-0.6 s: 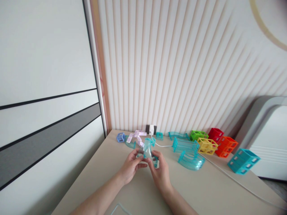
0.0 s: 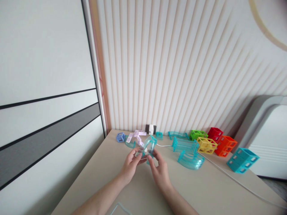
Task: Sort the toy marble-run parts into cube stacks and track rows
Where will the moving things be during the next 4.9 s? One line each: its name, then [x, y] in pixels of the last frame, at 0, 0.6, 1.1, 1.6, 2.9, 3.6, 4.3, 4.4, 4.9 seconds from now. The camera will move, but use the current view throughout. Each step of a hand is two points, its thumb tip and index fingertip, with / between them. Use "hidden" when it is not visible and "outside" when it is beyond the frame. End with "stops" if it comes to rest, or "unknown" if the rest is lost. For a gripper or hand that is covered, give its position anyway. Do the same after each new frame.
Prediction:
translucent teal curved track: [148, 147] [153, 148] [153, 149] [151, 149] [150, 148] [148, 154] [147, 155] [146, 154] [145, 151]
left hand: [142, 153]/[144, 151] [145, 160]/[148, 156] [146, 161]/[149, 158] [146, 161]/[147, 159] [145, 161]/[145, 155] [148, 167]/[148, 155] [148, 165]/[148, 155] [147, 164]/[148, 156] [143, 153]/[144, 152]

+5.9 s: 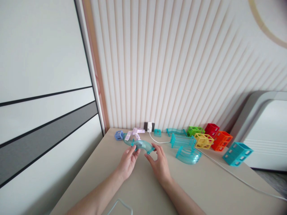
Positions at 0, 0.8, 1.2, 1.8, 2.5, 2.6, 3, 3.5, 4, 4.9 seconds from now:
translucent teal curved track: [143, 145] [144, 145] [144, 145] [147, 146] [184, 168] [188, 170] [191, 170] [191, 171] [191, 184] [178, 186]
left hand: [136, 146]/[135, 145] [137, 146]/[134, 139] [138, 146]/[137, 140] [143, 152]/[139, 144] [176, 175]/[175, 163] [180, 174]/[180, 163] [183, 173]/[181, 162] [185, 178]/[183, 168] [189, 204]/[193, 198] [167, 179]/[173, 170]
right hand: [147, 153]/[151, 144] [150, 151]/[154, 140] [150, 150]/[153, 141] [153, 151]/[155, 144] [193, 177]/[193, 169] [197, 178]/[197, 171] [201, 177]/[201, 170] [200, 177]/[200, 168] [203, 181]/[196, 166] [190, 199]/[178, 185]

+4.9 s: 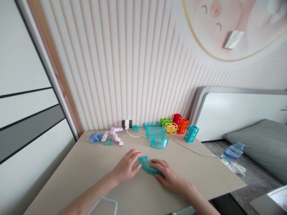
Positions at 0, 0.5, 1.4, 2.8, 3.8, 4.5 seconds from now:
translucent teal curved track: [148, 168] [146, 162] stops
left hand: [140, 165]/[145, 156] [135, 161]/[140, 155] [138, 160]/[142, 153] [134, 162]/[137, 158] [134, 161]/[136, 158] [133, 162]/[135, 161]
right hand: [157, 174]/[149, 166] [154, 162]/[151, 152] [156, 155]/[154, 156] [154, 159]/[152, 156] [155, 160]/[152, 158] [155, 159]/[153, 161]

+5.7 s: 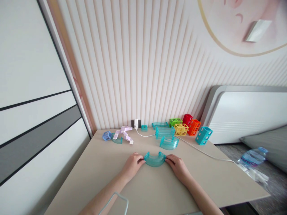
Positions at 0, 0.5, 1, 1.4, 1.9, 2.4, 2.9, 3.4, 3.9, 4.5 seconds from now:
translucent teal curved track: [117, 140] [117, 140] [117, 140] [118, 141] [119, 142] [118, 144] [119, 148] [119, 149] [120, 151] [122, 153]
small blue plastic block: [108, 136] [108, 136] [108, 136] [108, 136] [108, 136] [107, 139] [107, 141] [111, 136] [116, 139] [116, 139]
left hand: [144, 161]/[144, 163] [144, 161]/[145, 163] [117, 142]/[118, 137] [117, 144]/[120, 138] [119, 143]/[120, 136] [118, 143]/[119, 144] [120, 145]/[119, 144] [120, 146]/[118, 143] [120, 148]/[118, 147] [121, 149]/[118, 149]

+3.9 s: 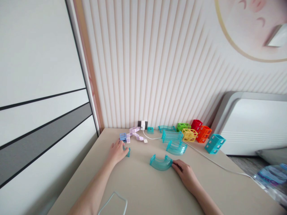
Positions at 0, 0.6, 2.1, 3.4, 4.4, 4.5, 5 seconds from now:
translucent teal curved track: [126, 151] [128, 153] [163, 162] stops
left hand: [126, 147]/[124, 146] [127, 149]/[123, 149] [154, 161]/[158, 159] [151, 161]/[153, 155] [151, 162]/[152, 161] [151, 163]/[152, 161] [151, 162]/[151, 166]

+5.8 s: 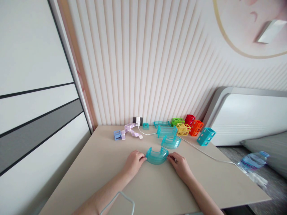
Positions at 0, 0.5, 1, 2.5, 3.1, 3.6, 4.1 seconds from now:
translucent teal curved track: [157, 161] [157, 160] [157, 161] [177, 159] stops
translucent teal curved track: [157, 156] [157, 157] [157, 157] [178, 155] stops
left hand: [146, 157]/[146, 161] [147, 157]/[146, 161] [146, 157]/[146, 161] [146, 158]/[147, 160] [146, 158]/[147, 161] [146, 159]/[147, 160] [142, 152]/[144, 151]
right hand: [168, 157]/[166, 158] [168, 157]/[167, 158] [168, 157]/[166, 159] [188, 156]/[185, 157] [187, 156]/[184, 157] [186, 155]/[184, 155] [190, 154]/[188, 151]

